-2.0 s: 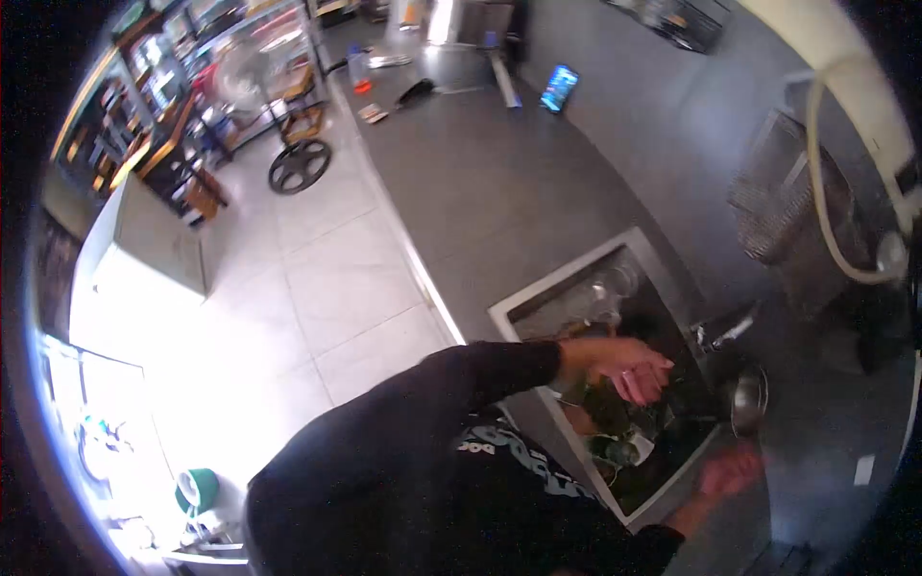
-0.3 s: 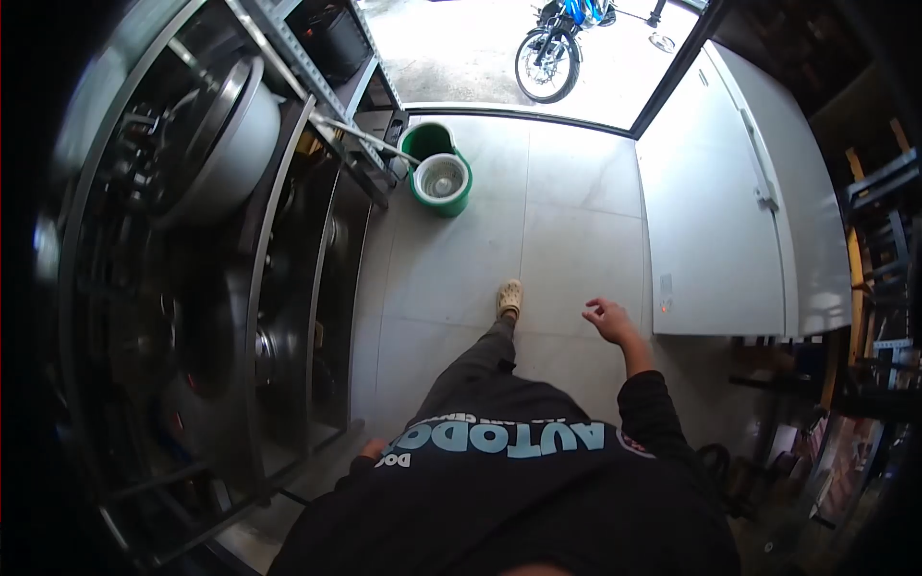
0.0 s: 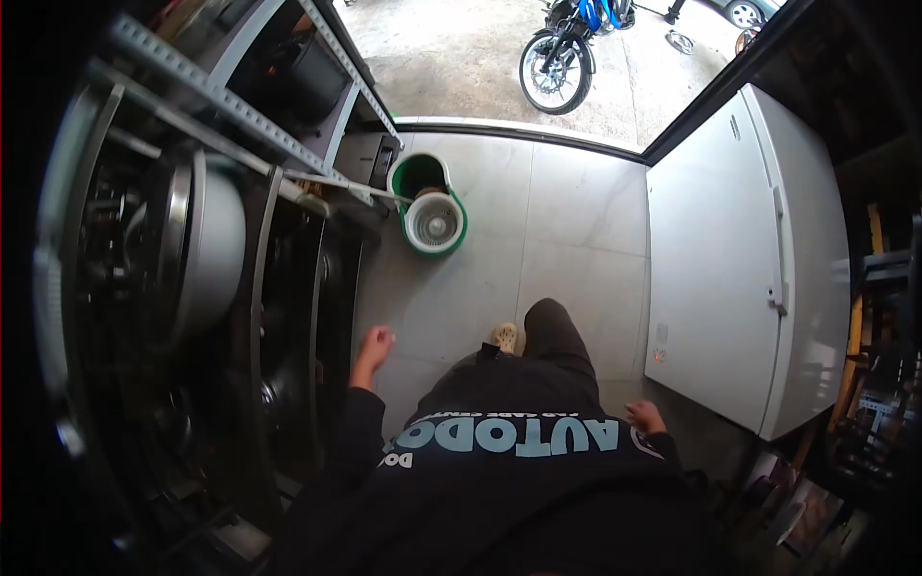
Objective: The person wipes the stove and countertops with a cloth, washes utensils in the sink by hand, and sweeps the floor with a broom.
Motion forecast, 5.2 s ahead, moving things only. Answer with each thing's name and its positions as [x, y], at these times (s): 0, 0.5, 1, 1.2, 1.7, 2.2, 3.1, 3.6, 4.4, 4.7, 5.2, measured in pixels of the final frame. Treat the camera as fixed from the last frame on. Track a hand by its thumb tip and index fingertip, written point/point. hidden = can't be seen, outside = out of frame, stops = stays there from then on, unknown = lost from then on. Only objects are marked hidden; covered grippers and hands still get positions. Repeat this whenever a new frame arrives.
green broom: hidden [338, 82] [338, 82] [338, 82] [338, 82] [338, 86] [358, 84] [432, 40] [594, 167] [564, 246] [459, 302]
left hand: [389, 336]/[386, 331] [438, 200]/[434, 204] [409, 117]/[406, 123] [393, 46]/[392, 49] [359, 34]/[351, 36] [311, 66]/[308, 70] [351, 62]/[348, 63] [423, 6]/[422, 9] [571, 78]/[565, 84] [668, 142]/[663, 164] [654, 314]/[648, 309]
right hand: [626, 407]/[629, 413] [646, 180]/[646, 188] [595, 69]/[593, 74] [559, 56]/[564, 64] outside [484, 30]/[493, 36] [466, 19]/[475, 24] [500, 41]/[508, 50] [591, 132]/[580, 126] [577, 189]/[566, 181] [479, 293]/[479, 286]

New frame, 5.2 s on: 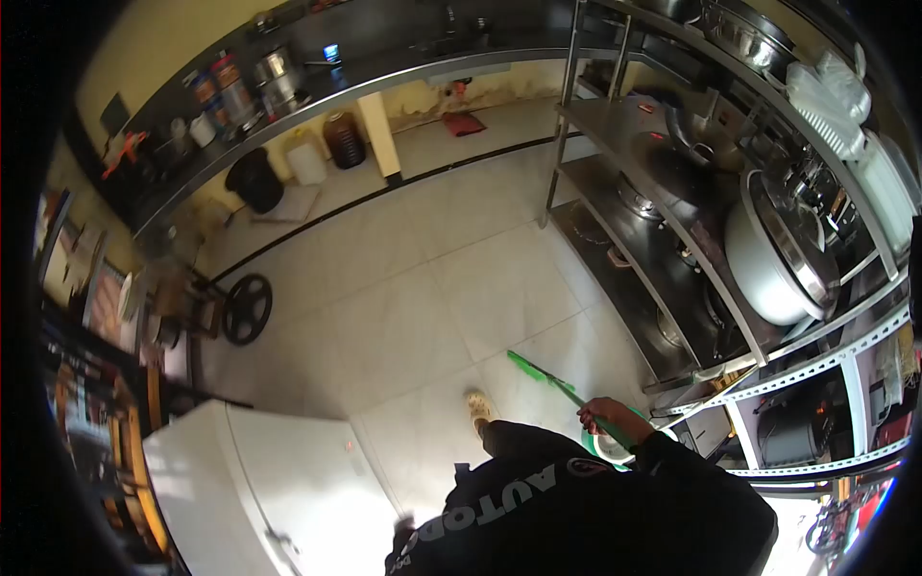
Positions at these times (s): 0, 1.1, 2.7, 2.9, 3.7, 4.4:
green broom: [571, 395] [521, 168] [681, 126] [675, 134] [713, 159] [714, 167]
left hand: [398, 484]/[405, 485] [402, 155]/[399, 154] [593, 53]/[592, 47] stops
right hand: [580, 411]/[583, 416] [514, 137]/[516, 146] [673, 111]/[674, 113] [670, 119]/[671, 121] [701, 138]/[702, 142] [699, 137]/[703, 141]

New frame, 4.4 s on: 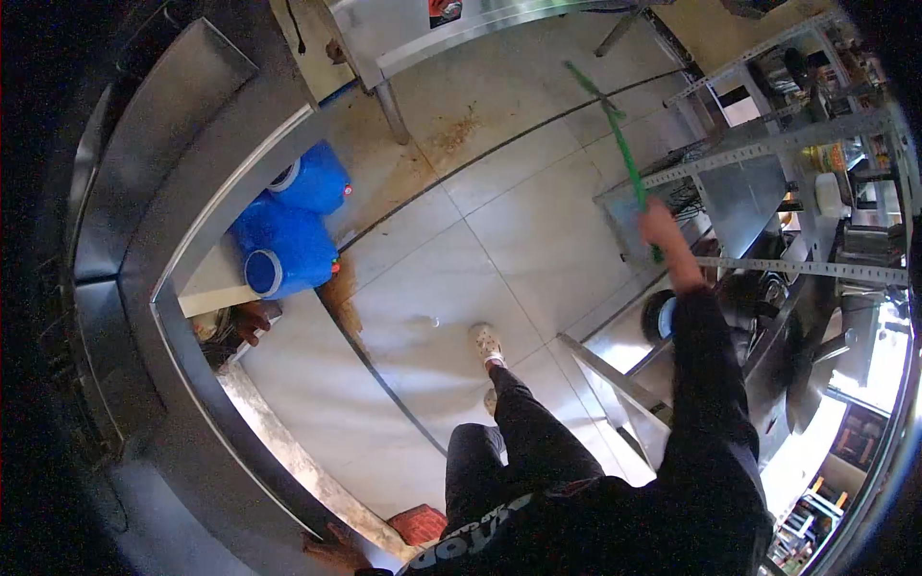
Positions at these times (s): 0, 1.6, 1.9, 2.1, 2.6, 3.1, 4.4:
green broom: [628, 161] [665, 53] [708, 55] [722, 39] [671, 19] [684, 55] [647, 93]
left hand: [327, 529]/[308, 541] [459, 135]/[453, 125] [428, 155]/[441, 162] [445, 124]/[456, 134] [496, 34]/[492, 45] [521, 60]/[522, 60] [480, 135]/[479, 140]
right hand: [640, 220]/[645, 209] [666, 89]/[669, 92] [745, 103]/[745, 102] [731, 69]/[733, 72] [660, 24]/[658, 28] [679, 89]/[687, 85] [630, 148]/[632, 140]

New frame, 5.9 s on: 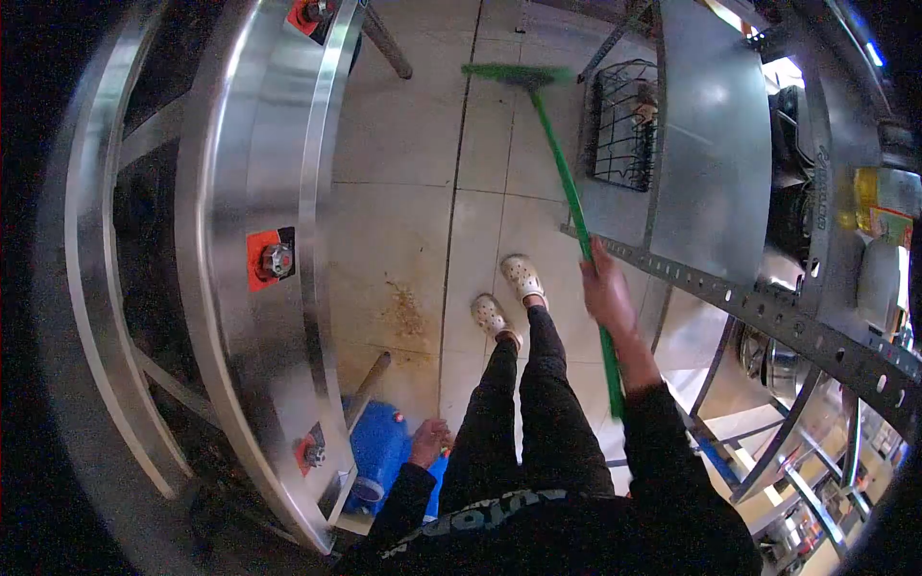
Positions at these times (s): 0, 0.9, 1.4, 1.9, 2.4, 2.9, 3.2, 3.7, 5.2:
green broom: [568, 187] [504, 171] [501, 226] [433, 199] [550, 133] [550, 254] [574, 455] [607, 483] [555, 538]
left hand: [444, 427]/[444, 422] [452, 421]/[451, 418] [452, 403]/[451, 401] [449, 409]/[451, 403] [476, 425]/[475, 418] [511, 476]/[511, 470] [510, 498]/[511, 493] [526, 533]/[524, 528] [548, 537]/[549, 534]
right hand: [588, 261]/[593, 234] [535, 232]/[532, 194] [576, 310]/[560, 266] [497, 263]/[484, 238] [566, 217]/[576, 197] [562, 345]/[561, 328] [601, 493]/[602, 482] [639, 495]/[641, 488] [610, 551]/[599, 541]

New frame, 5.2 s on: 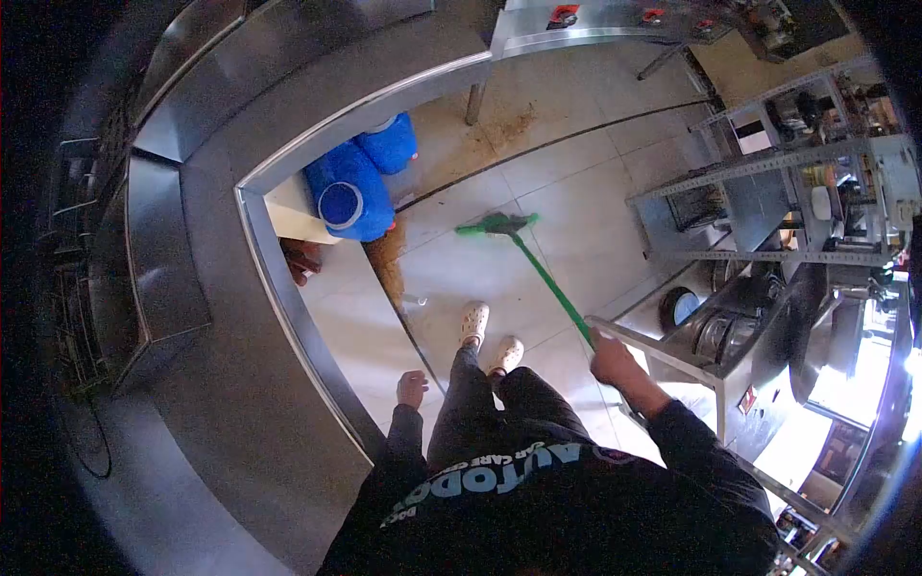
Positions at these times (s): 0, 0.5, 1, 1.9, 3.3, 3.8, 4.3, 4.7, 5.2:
green broom: [550, 284] [499, 290] [547, 371] [562, 353] [620, 311] [654, 276] [612, 352] [567, 313] [591, 461]
left hand: [421, 376]/[422, 375] [429, 373]/[427, 373] [433, 378]/[431, 379] [441, 402]/[433, 400] [436, 198]/[434, 197] [458, 166]/[457, 162] [480, 215]/[477, 210] [528, 228]/[526, 225] [497, 271]/[494, 267]
right hand: [596, 357]/[594, 330] [550, 344]/[540, 336] [582, 429]/[574, 429] [568, 391]/[569, 397] [592, 358]/[590, 361] [646, 290]/[646, 295] [579, 378]/[576, 383] [540, 344]/[534, 339] [560, 508]/[557, 497]

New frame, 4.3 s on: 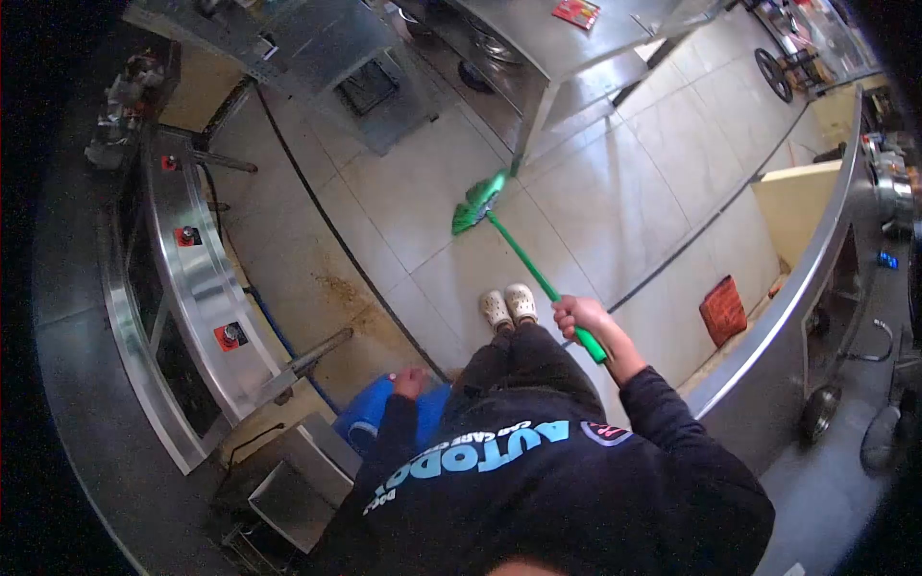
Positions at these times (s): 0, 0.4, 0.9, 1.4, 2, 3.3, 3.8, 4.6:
green broom: [526, 262] [496, 285] [656, 272] [676, 222] [722, 286] [774, 209] [751, 155] [758, 140]
left hand: [423, 371]/[420, 371] [423, 333]/[421, 331] [469, 350]/[466, 351] [499, 295]/[495, 292] [534, 191]/[529, 190] [578, 192]/[568, 187] [619, 181]/[609, 177] [676, 82]/[671, 82]
right hand: [556, 304]/[561, 308] [530, 313]/[528, 313] [705, 312]/[693, 309] [704, 249]/[704, 252] [730, 372]/[725, 362] [814, 268]/[810, 268] [762, 180]/[759, 184] [749, 134]/[749, 142]

